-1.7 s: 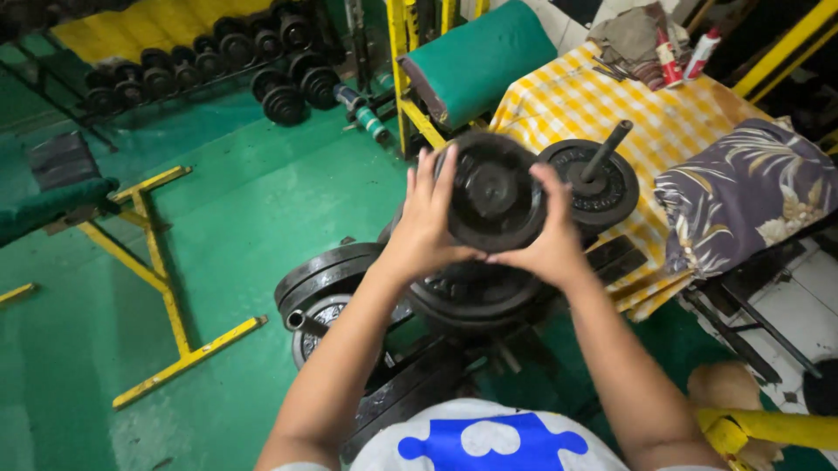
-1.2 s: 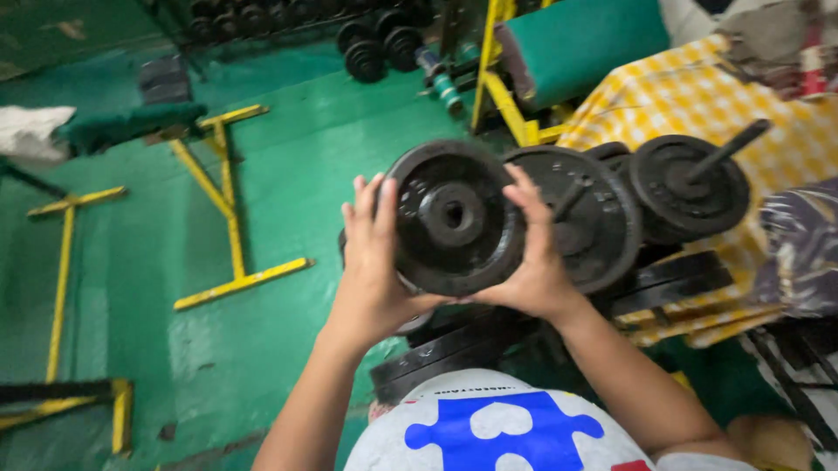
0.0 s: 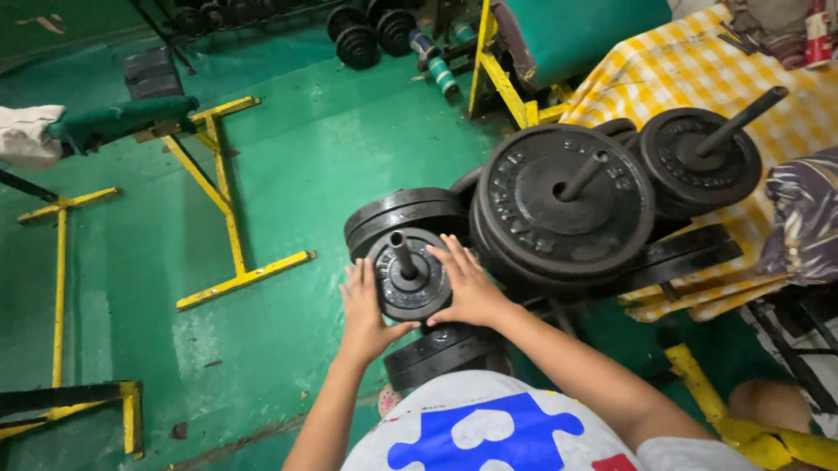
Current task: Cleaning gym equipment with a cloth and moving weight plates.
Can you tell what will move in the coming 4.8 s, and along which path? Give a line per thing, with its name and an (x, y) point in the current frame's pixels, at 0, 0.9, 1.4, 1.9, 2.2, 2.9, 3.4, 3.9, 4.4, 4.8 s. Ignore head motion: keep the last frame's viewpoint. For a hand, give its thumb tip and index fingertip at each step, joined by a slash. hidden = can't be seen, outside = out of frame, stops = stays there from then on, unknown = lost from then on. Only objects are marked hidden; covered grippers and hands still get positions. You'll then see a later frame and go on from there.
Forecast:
large black weight plate: (566, 198) (574, 196) (570, 197) (571, 197) (577, 192) (611, 160) (689, 119) (390, 296) (147, 470) outside
left hand: (418, 325)/(365, 259) (494, 194)/(468, 180) (484, 197)/(472, 183) (491, 199)/(483, 192) (493, 197)/(485, 188) (506, 170)/(497, 157) (528, 135)/(495, 95) (259, 291)/(249, 248) outside/(117, 459) outside
right hand: (431, 324)/(431, 246) (623, 188)/(633, 163) (629, 186)/(626, 171) (626, 187)/(620, 173) (631, 182)/(623, 168) (680, 153)/(676, 123) (777, 115)/(801, 49) (542, 234)/(568, 145) (239, 374)/(239, 323) (242, 412)/(238, 388)

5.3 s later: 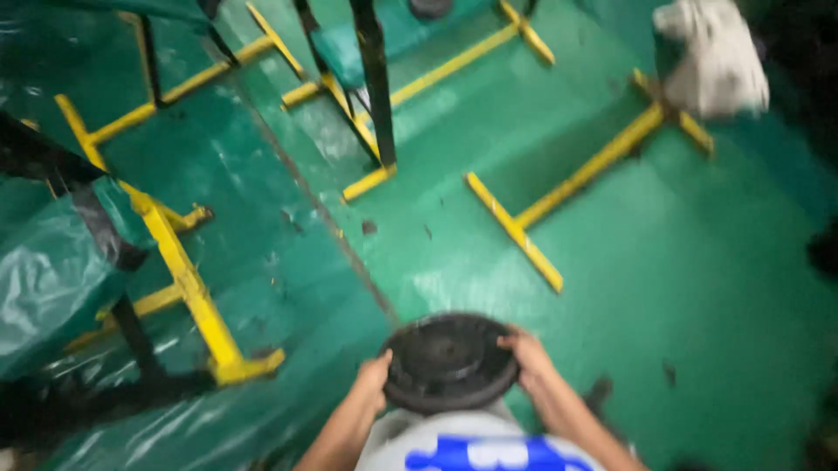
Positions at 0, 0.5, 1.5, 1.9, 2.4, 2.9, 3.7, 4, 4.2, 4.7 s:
large black weight plate: (449, 358) (424, 271) (207, 115) (199, 37) outside outside outside outside outside outside
left hand: (392, 359)/(405, 365) (374, 284)/(387, 286) (172, 134)/(191, 139) (169, 66)/(187, 72) outside unknown
right hand: (498, 342)/(488, 328) (462, 235)/(462, 223) (216, 56)/(210, 57) outside outside outside outside outside outside outside

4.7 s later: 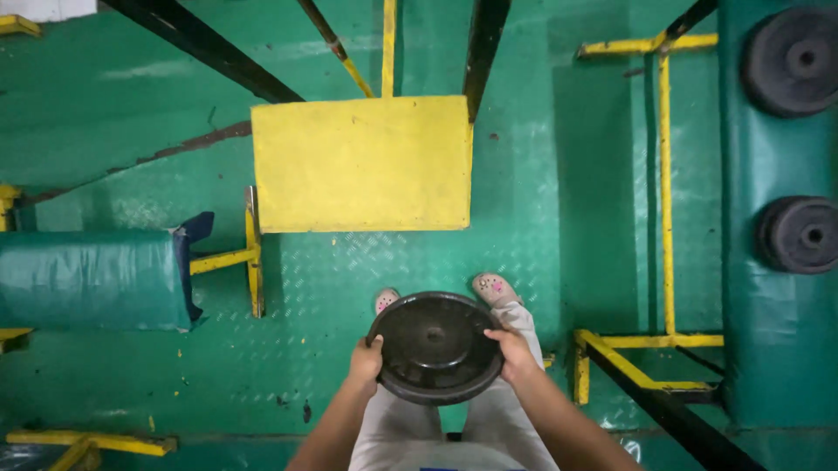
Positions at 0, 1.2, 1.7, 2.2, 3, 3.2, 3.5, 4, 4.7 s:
large black weight plate: (435, 345) (426, 196) (421, 203) (419, 201) (421, 174) (415, 148) (410, 113) (434, 112) (499, 156)
left hand: (379, 335)/(381, 336) (374, 228)/(366, 235) (374, 235)/(368, 248) (377, 241)/(370, 255) (435, 219)/(425, 188) (427, 193)/(415, 162) (414, 161)/(405, 127) (417, 162)/(406, 129) (564, 345)/(606, 304)
right hand: (484, 332)/(477, 320) (476, 208)/(482, 188) (473, 210)/(479, 196) (474, 213)/(484, 203) (476, 230)/(478, 226) (466, 203)/(479, 200) (445, 176)/(474, 165) (469, 220)/(486, 209) (571, 361)/(586, 346)

